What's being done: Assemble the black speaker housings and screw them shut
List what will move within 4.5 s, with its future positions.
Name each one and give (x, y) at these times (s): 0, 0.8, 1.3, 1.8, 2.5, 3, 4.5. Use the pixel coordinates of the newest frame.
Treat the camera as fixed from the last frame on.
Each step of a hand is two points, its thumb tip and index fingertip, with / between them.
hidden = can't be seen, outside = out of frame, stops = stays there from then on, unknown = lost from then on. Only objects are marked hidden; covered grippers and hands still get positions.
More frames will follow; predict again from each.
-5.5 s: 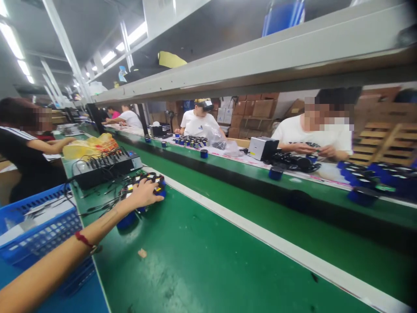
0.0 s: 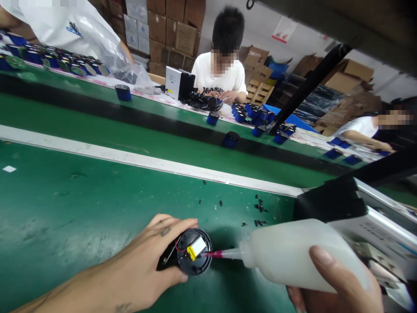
open round speaker housing with battery: (194, 252) (193, 252) (193, 252) (190, 248) (194, 250) (180, 260) (176, 263)
white glue bottle with red nozzle: hidden hidden hidden (369, 266) (288, 247) stops
round green circuit board with grey backing: (167, 255) (168, 255) (166, 256) (171, 243) (176, 239) (171, 248) (174, 242)
small black plastic piece: hidden hidden hidden hidden hidden (184, 232) (156, 202)
left hand: (181, 268)/(197, 228) (180, 266)/(195, 225) (179, 266)/(197, 228) (172, 251)/(188, 214) (166, 256)/(186, 224) (175, 230)/(187, 240) (159, 202)/(160, 202)

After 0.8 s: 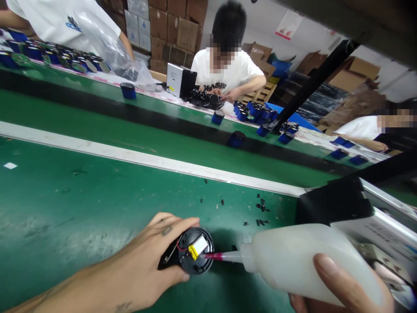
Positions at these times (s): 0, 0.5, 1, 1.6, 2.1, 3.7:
open round speaker housing with battery: (195, 251) (194, 251) (192, 247) (196, 250) (182, 260) (178, 262)
white glue bottle with red nozzle: hidden hidden (376, 269) (291, 248) stops
round green circuit board with grey backing: (169, 254) (167, 254) (173, 242) (177, 238) (173, 247) (175, 242)
small black plastic piece: hidden hidden hidden hidden (187, 232) (157, 200)
left hand: (181, 265)/(197, 224) (181, 265)/(199, 227) (174, 250)/(189, 212) (168, 254)/(187, 223) (178, 229)/(189, 240) (161, 200)/(161, 200)

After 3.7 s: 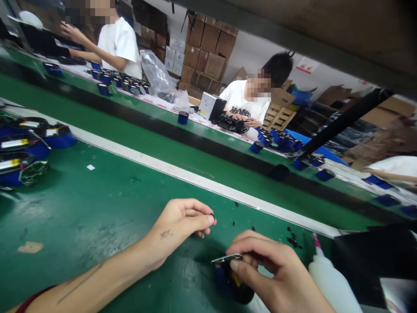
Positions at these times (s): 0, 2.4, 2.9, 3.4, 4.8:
open round speaker housing with battery: (233, 280) (239, 266) stops
round green circuit board with grey backing: (227, 259) hidden hidden (251, 263) hidden
left hand: (218, 218)/(213, 217) (225, 251)/(225, 264) (232, 245)/(225, 255) (229, 251)/(236, 253) (226, 265)/(238, 277)

